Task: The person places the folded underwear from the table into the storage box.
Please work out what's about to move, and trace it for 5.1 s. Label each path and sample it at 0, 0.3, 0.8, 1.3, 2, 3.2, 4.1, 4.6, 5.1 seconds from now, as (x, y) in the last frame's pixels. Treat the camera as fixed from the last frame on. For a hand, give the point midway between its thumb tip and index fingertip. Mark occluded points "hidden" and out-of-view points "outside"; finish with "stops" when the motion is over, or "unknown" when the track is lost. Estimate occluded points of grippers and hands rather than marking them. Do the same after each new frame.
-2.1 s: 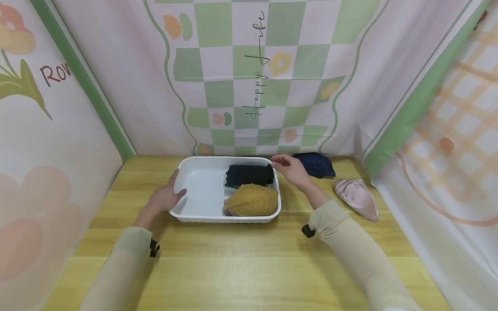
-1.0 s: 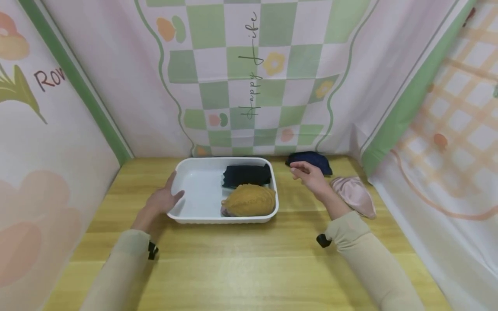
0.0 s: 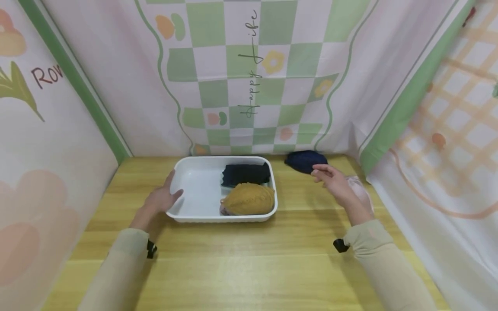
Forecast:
right hand: (324, 168) (329, 167) (335, 166) (342, 166) (350, 170) (359, 169) (367, 175) (367, 182) (364, 197)

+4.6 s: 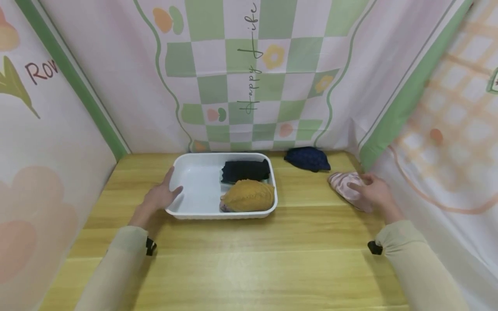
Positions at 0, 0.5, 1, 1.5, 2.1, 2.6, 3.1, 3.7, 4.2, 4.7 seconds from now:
folded pink underwear: (349, 189) (350, 189) (348, 190) (338, 177) (304, 160) (272, 154) (255, 154) (241, 153) (227, 154) (217, 156)
right hand: (367, 179) (364, 194) (363, 197) (353, 186) (318, 170) (290, 164) (273, 162) (261, 158) (251, 159) (239, 160)

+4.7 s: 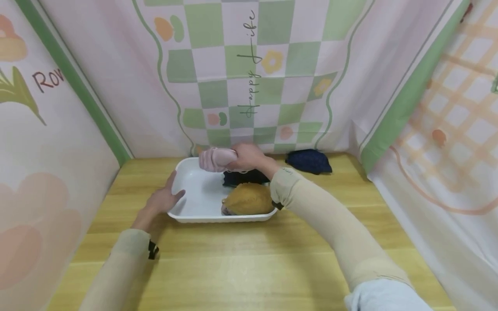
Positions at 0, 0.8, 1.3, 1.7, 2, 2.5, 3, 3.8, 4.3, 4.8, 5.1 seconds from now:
folded pink underwear: (218, 159) (205, 166) (204, 172) (206, 184) stops
right hand: (240, 163) (226, 166) (222, 169) (224, 165) (230, 161) (232, 157) (239, 154) (260, 150) (269, 150) (280, 149) (286, 149)

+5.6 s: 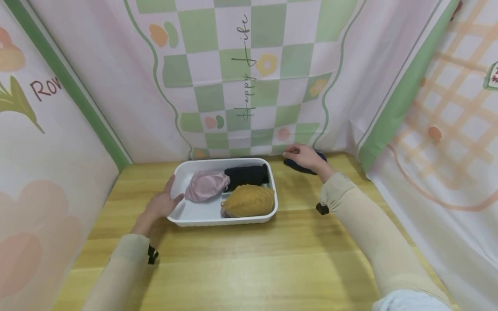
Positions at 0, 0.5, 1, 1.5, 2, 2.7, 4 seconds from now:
right hand: (294, 152) (307, 151) (320, 154) (325, 155) (320, 159) (318, 168) (314, 165)

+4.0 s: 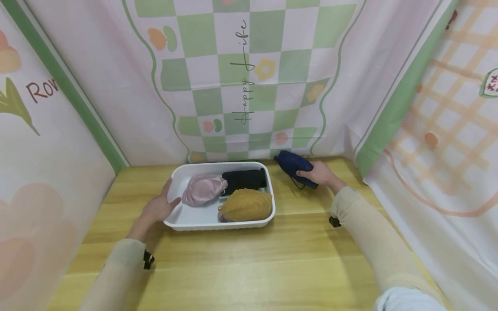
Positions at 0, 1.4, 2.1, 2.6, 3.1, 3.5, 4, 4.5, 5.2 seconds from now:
folded navy blue underwear: (296, 168) (282, 159) (270, 156) (261, 156) (252, 156) (243, 156) (235, 156) (224, 158) (211, 163)
right hand: (311, 168) (296, 161) (287, 161) (278, 159) (271, 162) (261, 161) (252, 161) (239, 156) (230, 164)

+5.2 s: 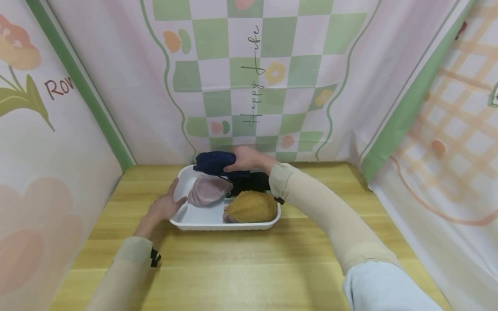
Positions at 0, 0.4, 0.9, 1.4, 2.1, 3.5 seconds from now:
folded navy blue underwear: (219, 164) (211, 168) (213, 186) stops
left hand: (190, 186) (190, 186) (189, 185) (189, 185) (189, 175) (226, 207)
right hand: (237, 166) (230, 169) (225, 174) (232, 166) (246, 163) (282, 206)

